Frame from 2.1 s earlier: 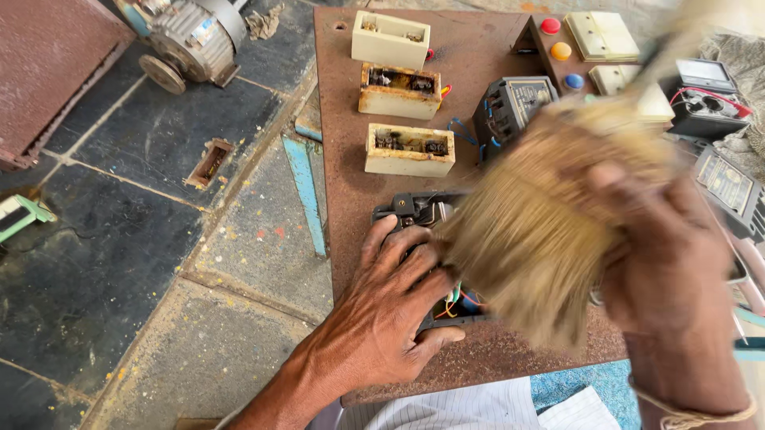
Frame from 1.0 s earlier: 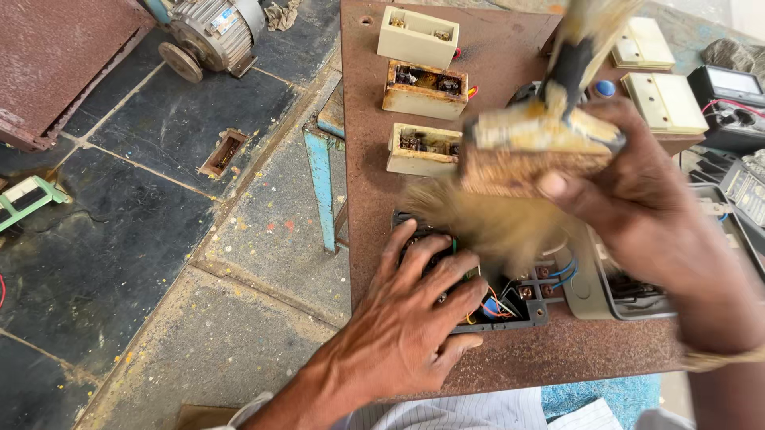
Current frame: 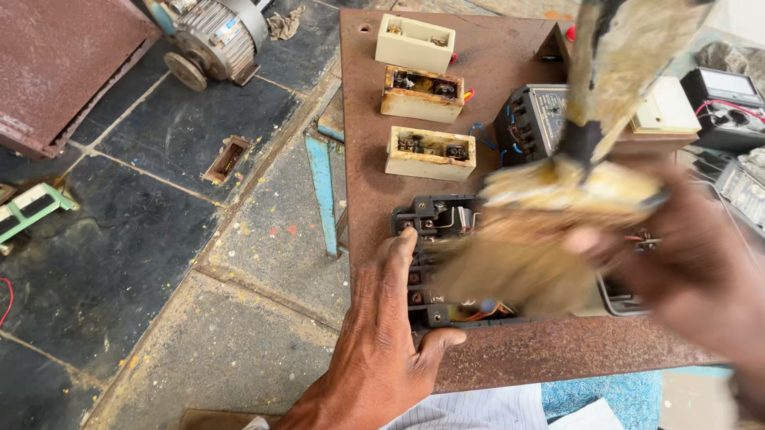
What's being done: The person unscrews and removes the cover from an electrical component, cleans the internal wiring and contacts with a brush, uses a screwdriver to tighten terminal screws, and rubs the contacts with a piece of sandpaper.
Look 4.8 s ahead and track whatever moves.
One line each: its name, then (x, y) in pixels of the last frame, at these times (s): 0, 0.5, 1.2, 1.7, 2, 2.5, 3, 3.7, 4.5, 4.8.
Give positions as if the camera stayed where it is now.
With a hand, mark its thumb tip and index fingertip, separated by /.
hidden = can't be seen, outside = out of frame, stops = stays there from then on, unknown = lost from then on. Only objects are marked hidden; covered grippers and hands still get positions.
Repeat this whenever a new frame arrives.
wide worn paintbrush: (562, 213) (558, 222) (659, 166) (636, 157) (599, 160) (609, 148) (482, 193) (493, 190) (695, 139) (550, 188)
left hand: (461, 336)/(404, 236) (463, 336)/(401, 224) (464, 336)/(413, 226) (461, 337)/(412, 228) (462, 341)/(415, 230) (459, 341)/(413, 231) (461, 342)/(416, 233) (465, 342)/(421, 235) (469, 347)/(440, 254) (469, 312)/(408, 204)
right hand: (590, 242)/(596, 179) (586, 254)/(591, 187) (641, 198)/(632, 186) (611, 196)/(628, 155) (606, 192)/(656, 125) (603, 177)/(629, 117) (505, 202)/(510, 151) (533, 203)/(538, 151) (684, 170)/(702, 136) (570, 209)/(604, 142)

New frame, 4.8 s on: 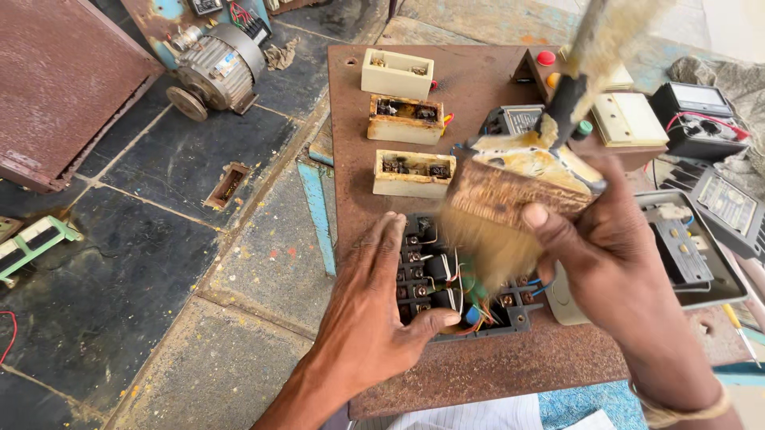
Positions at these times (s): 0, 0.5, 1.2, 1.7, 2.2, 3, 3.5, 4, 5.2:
wide worn paintbrush: (520, 191) (419, 176) (508, 147) (632, 148) (589, 181) (523, 151) outside outside hidden
green-handled screwdriver with yellow shaft: (726, 308) (726, 308) (726, 308) (726, 308) (726, 308) (726, 308) (726, 308) (726, 308) (675, 251)
left hand: (454, 314)/(390, 215) (371, 278)/(357, 202) (350, 261)/(362, 195) (368, 264)/(375, 199) (368, 270)/(374, 202) (375, 273)/(381, 203) (551, 371)/(538, 263) (599, 416)/(612, 316) (446, 256)/(460, 237)
right hand: (538, 209)/(567, 146) (445, 189)/(455, 148) (510, 189)/(549, 133) (558, 226)/(586, 157) (600, 194)/(614, 157) (530, 181)/(542, 155) outside outside (764, 272)/(718, 290)

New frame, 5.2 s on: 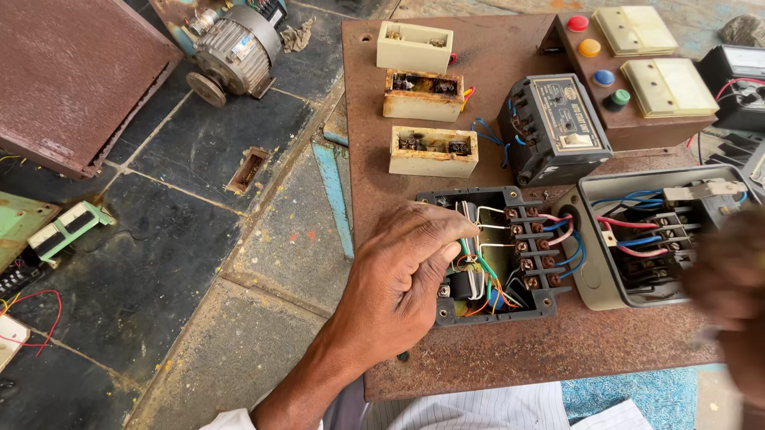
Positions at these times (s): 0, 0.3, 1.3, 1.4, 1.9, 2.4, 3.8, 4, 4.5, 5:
green-handled screwdriver with yellow shaft: (677, 226) (572, 163) (468, 158) (470, 161) (475, 178) (434, 180) (403, 230) (388, 239) (399, 204) (344, 169)
left hand: (455, 251)/(470, 231) (484, 266)/(486, 238) (464, 244)/(473, 223) (463, 245)/(471, 226) (463, 286)/(456, 227) (457, 350)/(443, 214) (453, 338)/(456, 240) (452, 337)/(459, 242) (453, 335)/(446, 235) (456, 336)/(436, 241)
right hand: outside/(759, 287) (581, 146)/(540, 143) (551, 93)/(482, 123) (574, 101)/(495, 134) (613, 98)/(536, 159) (576, 80)/(495, 173) (621, 126)/(556, 225) (596, 146)/(567, 251) (575, 121)/(549, 236) (598, 95)/(533, 185)

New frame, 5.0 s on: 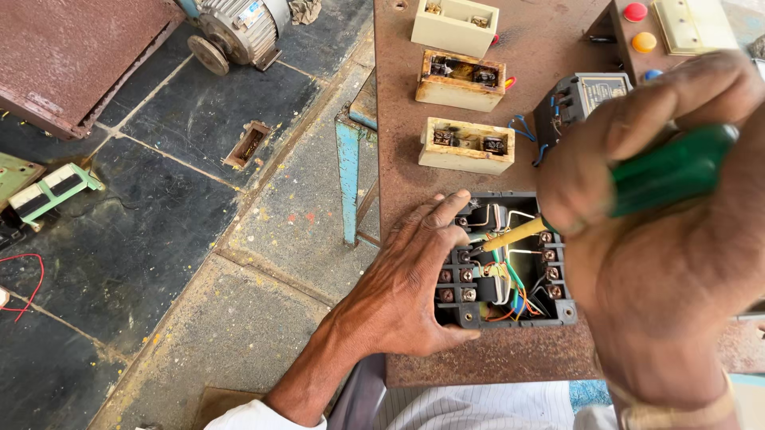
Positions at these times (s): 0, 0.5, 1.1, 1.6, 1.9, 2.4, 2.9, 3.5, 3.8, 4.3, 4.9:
green-handled screwdriver with yellow shaft: (592, 203) (584, 201) (597, 228) (601, 226) (598, 222) (611, 234) (612, 197) (596, 181) (567, 161) (561, 175) (578, 190)
left hand: (473, 338)/(464, 239) (470, 336)/(468, 244) (470, 340)/(470, 244) (468, 337)/(467, 245) (467, 336)/(467, 241) (469, 338)/(466, 232) (471, 340)/(463, 222) stops
right hand: (757, 108)/(628, 202) (729, 136)/(624, 210) (751, 159)/(646, 197) (708, 210)/(660, 242) (689, 179)/(663, 188) (707, 197)/(704, 270) (719, 107)/(691, 165) (658, 104)/(640, 145) (648, 124)/(603, 168) (694, 42)/(618, 197) (701, 88)/(613, 207)

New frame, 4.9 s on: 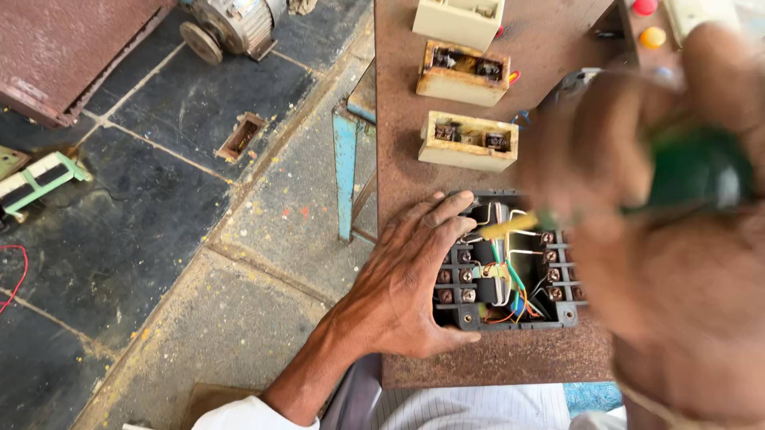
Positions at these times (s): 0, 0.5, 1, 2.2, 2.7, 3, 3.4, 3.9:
green-handled screwdriver with yellow shaft: (604, 201) (614, 208) (600, 189) (618, 153) (597, 153) (574, 149) (591, 148) (601, 159)
left hand: (470, 340)/(467, 222) (470, 341)/(469, 224) (471, 342)/(467, 229) (474, 348)/(464, 206) (474, 341)/(463, 198) stops
right hand: (748, 100)/(639, 220) outside/(644, 207) (760, 122)/(644, 200) outside/(655, 164) (751, 39)/(625, 157) (733, 17)/(625, 158) (761, 7)/(643, 166) (744, 5)/(667, 146)

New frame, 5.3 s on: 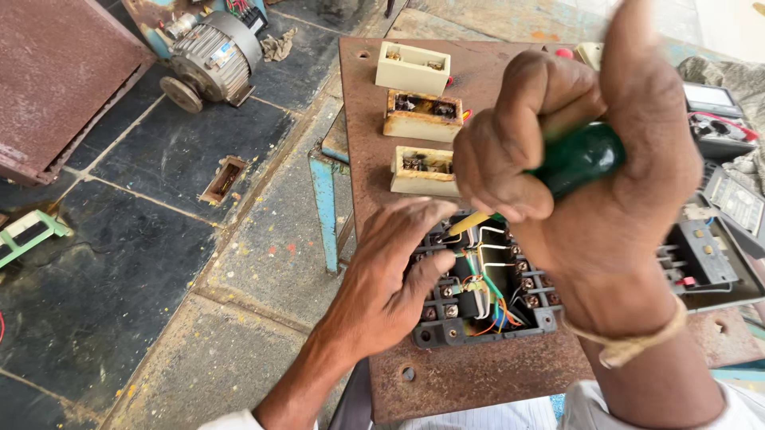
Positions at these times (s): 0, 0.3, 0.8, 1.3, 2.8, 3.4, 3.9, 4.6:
green-handled screwdriver with yellow shaft: (538, 182) (529, 182) (452, 149) (461, 150) (501, 138) (492, 136) (485, 142) (487, 145)
left hand: (454, 263)/(452, 209) (458, 221)/(481, 206) (467, 199)/(458, 187) (467, 200)/(461, 187) (479, 211)/(463, 196) (478, 210)/(471, 193) stops
right hand: (664, 32)/(554, 154) (708, 41)/(557, 154) (461, 253)/(454, 232) (459, 252)/(448, 231) (464, 247)/(451, 224) (457, 246)/(446, 222) stops

